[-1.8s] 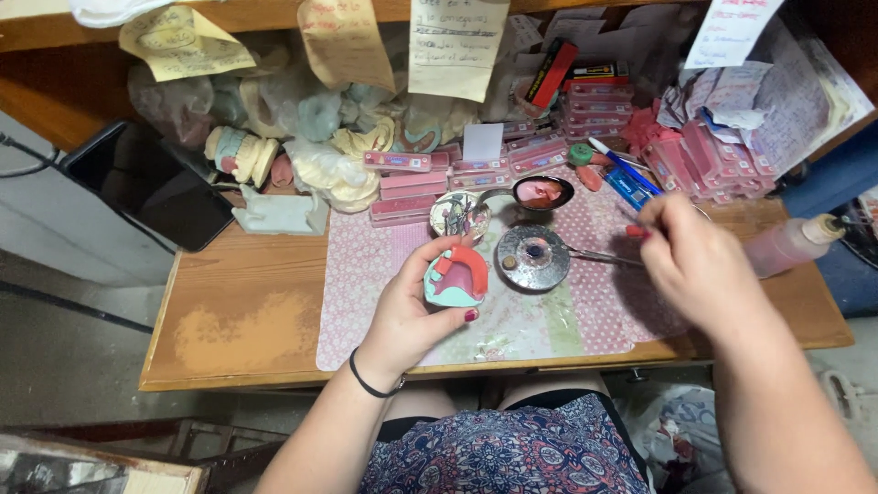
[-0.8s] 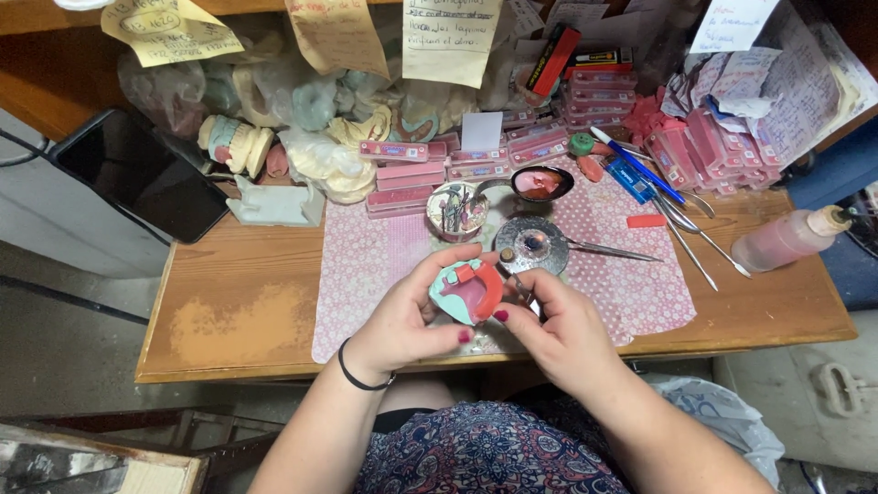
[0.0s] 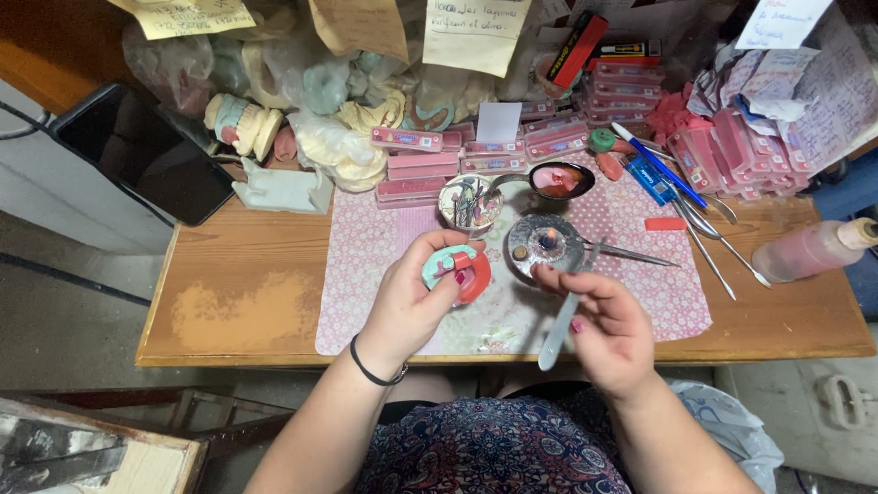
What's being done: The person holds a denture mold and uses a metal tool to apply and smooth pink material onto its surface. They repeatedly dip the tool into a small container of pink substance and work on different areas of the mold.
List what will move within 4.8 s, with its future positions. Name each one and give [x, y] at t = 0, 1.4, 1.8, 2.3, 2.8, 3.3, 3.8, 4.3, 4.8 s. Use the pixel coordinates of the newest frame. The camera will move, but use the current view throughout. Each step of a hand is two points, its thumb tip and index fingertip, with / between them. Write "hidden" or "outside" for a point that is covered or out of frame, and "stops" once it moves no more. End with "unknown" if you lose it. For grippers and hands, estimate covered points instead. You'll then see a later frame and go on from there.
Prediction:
flat-handled metal scalpel: [564, 316] [538, 343] [539, 342] [531, 338] [528, 336] [531, 333] [531, 329] [529, 332] [527, 339]
right hand: [566, 319]/[563, 284] [508, 317]/[510, 322] stops

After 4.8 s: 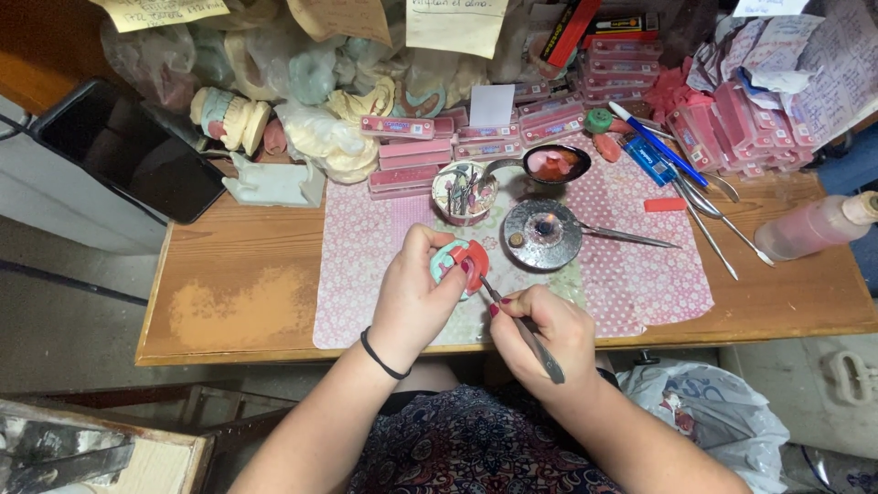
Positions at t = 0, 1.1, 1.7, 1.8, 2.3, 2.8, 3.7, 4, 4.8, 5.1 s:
flat-handled metal scalpel: [523, 329] [513, 339] [543, 320] [532, 310] [515, 293] [511, 293] [687, 271] [711, 265] [723, 172] [747, 134]
left hand: [459, 268]/[447, 241] [457, 265]/[445, 241] [448, 267]/[446, 219] [455, 276]/[455, 213] [483, 291]/[472, 221] [476, 299]/[475, 227] [479, 301]/[468, 225] [469, 299]/[460, 229] [463, 303]/[446, 229] [462, 301]/[449, 230]
right hand: [500, 306]/[506, 312] [495, 315]/[502, 329] [518, 299]/[507, 291] [497, 289]/[508, 289] [491, 266]/[502, 284] [488, 258]/[500, 281] [631, 255]/[671, 265] [669, 243]/[691, 254] [663, 166]/[693, 160] [684, 139]/[727, 120]

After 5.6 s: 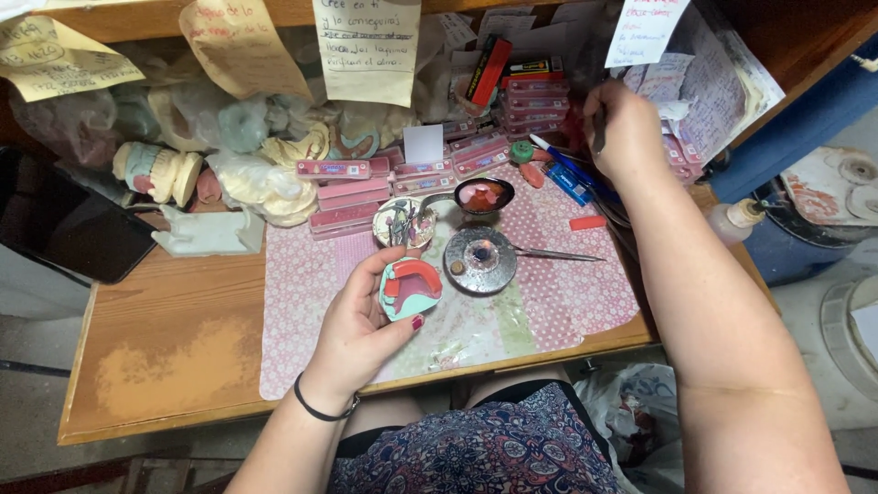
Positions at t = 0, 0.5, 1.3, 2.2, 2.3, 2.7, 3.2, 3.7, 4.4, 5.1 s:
teal denture mold with red-pink wax: [410, 288] [410, 292] [405, 290] [422, 280] [423, 281] [421, 293] [429, 299] [435, 307] [437, 304] [436, 298]
flat-handled metal scalpel: [599, 126] [586, 142] [559, 173] [562, 164] [580, 172] [563, 251] [466, 290] [464, 289] [465, 297] [463, 301]
left hand: [421, 320]/[404, 254] [420, 326]/[397, 255] [422, 324]/[398, 258] [417, 320]/[413, 252] [415, 316]/[414, 253] [419, 327]/[417, 276] [430, 328]/[432, 275] [437, 331]/[441, 279] [436, 330]/[442, 278] [437, 327]/[439, 270]
right hand: [606, 121]/[589, 117] [551, 216]/[553, 206] [528, 187]/[538, 166] [560, 160]/[561, 154] [589, 184]/[576, 168] [566, 262]/[572, 248] [465, 317]/[473, 303] [453, 321]/[493, 301] [457, 317]/[495, 310] [455, 312]/[488, 315]

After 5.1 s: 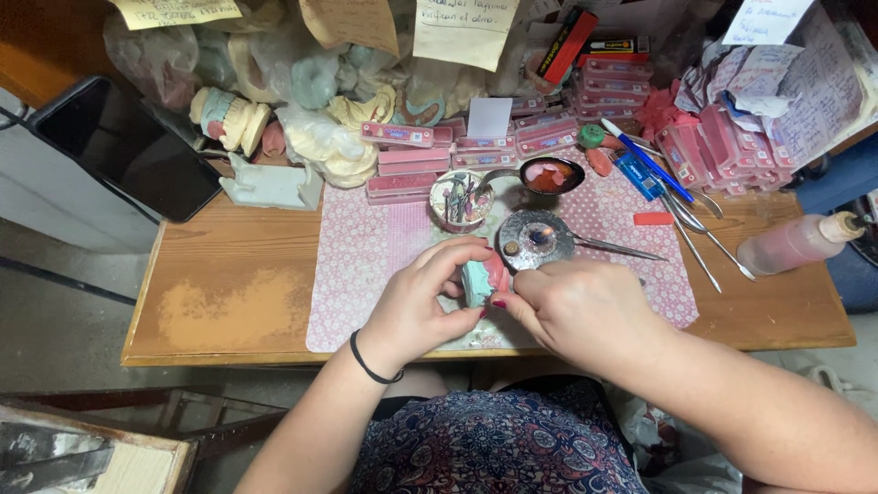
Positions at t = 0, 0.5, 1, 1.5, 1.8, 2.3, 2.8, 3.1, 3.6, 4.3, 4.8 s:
teal denture mold with red-pink wax: [483, 280] [469, 272] [466, 272] [466, 271] [461, 266] [468, 270] [462, 258] [454, 265] [452, 262] [472, 275] [501, 301]
flat-handled metal scalpel: [510, 287] [598, 148] [580, 151] [619, 163] [605, 194] [496, 266] [648, 216] [621, 220] [617, 221] [555, 289] [551, 284]
left hand: [479, 309]/[490, 252] [469, 312]/[473, 241] [465, 304]/[468, 223] [464, 310]/[471, 225] [463, 305]/[466, 227] [480, 316]/[467, 236] [466, 293]/[459, 215] [464, 301]/[465, 220] [464, 280]/[464, 229] [483, 296]/[488, 245] [493, 324]/[510, 255]
right hand: [502, 297]/[534, 304] [610, 157]/[636, 179] [584, 163]/[625, 176] [634, 176]/[662, 197] [617, 212]/[629, 211] [492, 288]/[526, 278] [654, 225]/[654, 213] [640, 231]/[633, 223] [639, 231]/[625, 217] [511, 325]/[519, 273] [520, 298]/[509, 261]

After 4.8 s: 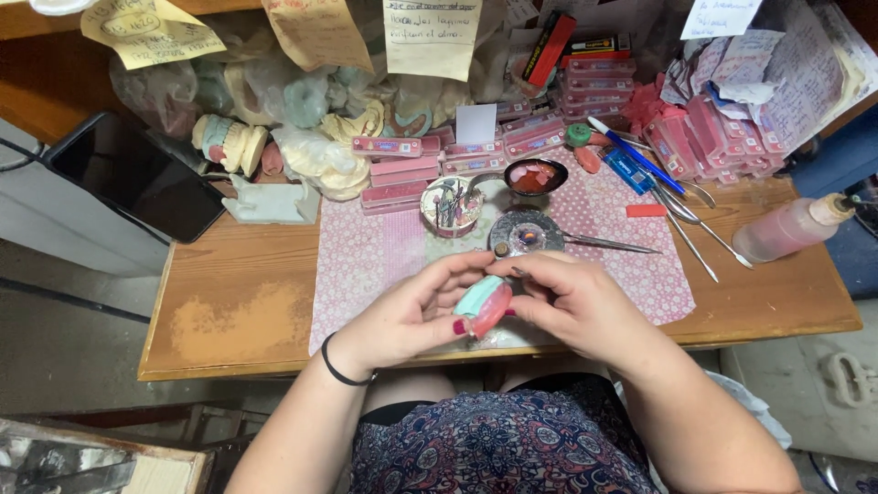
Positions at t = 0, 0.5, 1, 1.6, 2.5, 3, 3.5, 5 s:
teal denture mold with red-pink wax: [484, 305] [466, 290] [463, 293] [462, 297] [461, 289] [460, 283] [452, 271] [446, 272]
flat-handled metal scalpel: [532, 285] [513, 266] [457, 280] [441, 289] [443, 298] [441, 299] [467, 239] [566, 212]
left hand: [475, 329]/[491, 260] [471, 324]/[484, 251] [464, 322]/[471, 255] [463, 323]/[474, 261] [463, 322]/[470, 256] [461, 314]/[464, 249] [458, 304]/[454, 245] [447, 303]/[437, 246]
right hand: [503, 301]/[490, 265] [508, 286]/[504, 260] [489, 321]/[507, 290] [478, 322]/[521, 301] [476, 311]/[521, 311] [477, 306]/[518, 308] [521, 249]/[572, 252] [603, 217]/[593, 212]

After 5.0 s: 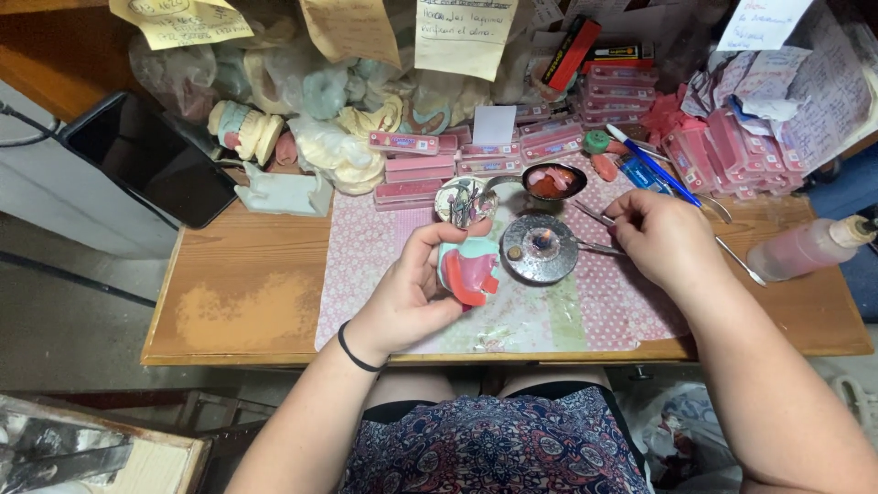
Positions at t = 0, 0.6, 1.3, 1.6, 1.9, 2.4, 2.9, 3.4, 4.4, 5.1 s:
teal denture mold with red-pink wax: [469, 270] [458, 266] [462, 264] [477, 270] [480, 272] [458, 256] [479, 256] [491, 265] [500, 276] [499, 275]
flat-handled metal scalpel: [601, 217] [636, 235] stops
thin metal wax spatula: [601, 248] [610, 252] [602, 283] [550, 305] [551, 308] [654, 265] [666, 263] [689, 215] [533, 293] [532, 294]
left hand: [468, 302]/[463, 244] [472, 301]/[455, 239] [467, 299]/[460, 229] [475, 308]/[475, 222] [473, 300]/[479, 233] [479, 295]/[453, 216] [492, 291]/[464, 220] [495, 304]/[481, 224] [509, 316]/[490, 235] [505, 315]/[488, 234]
right hand: [624, 225]/[613, 219] [640, 264]/[635, 265] [540, 322]/[546, 312] [483, 301]/[513, 312] [486, 303]/[509, 312] [612, 258]/[608, 254] [612, 268]/[615, 260] [655, 223]/[628, 212] [578, 319]/[551, 306] [578, 316]/[551, 304]

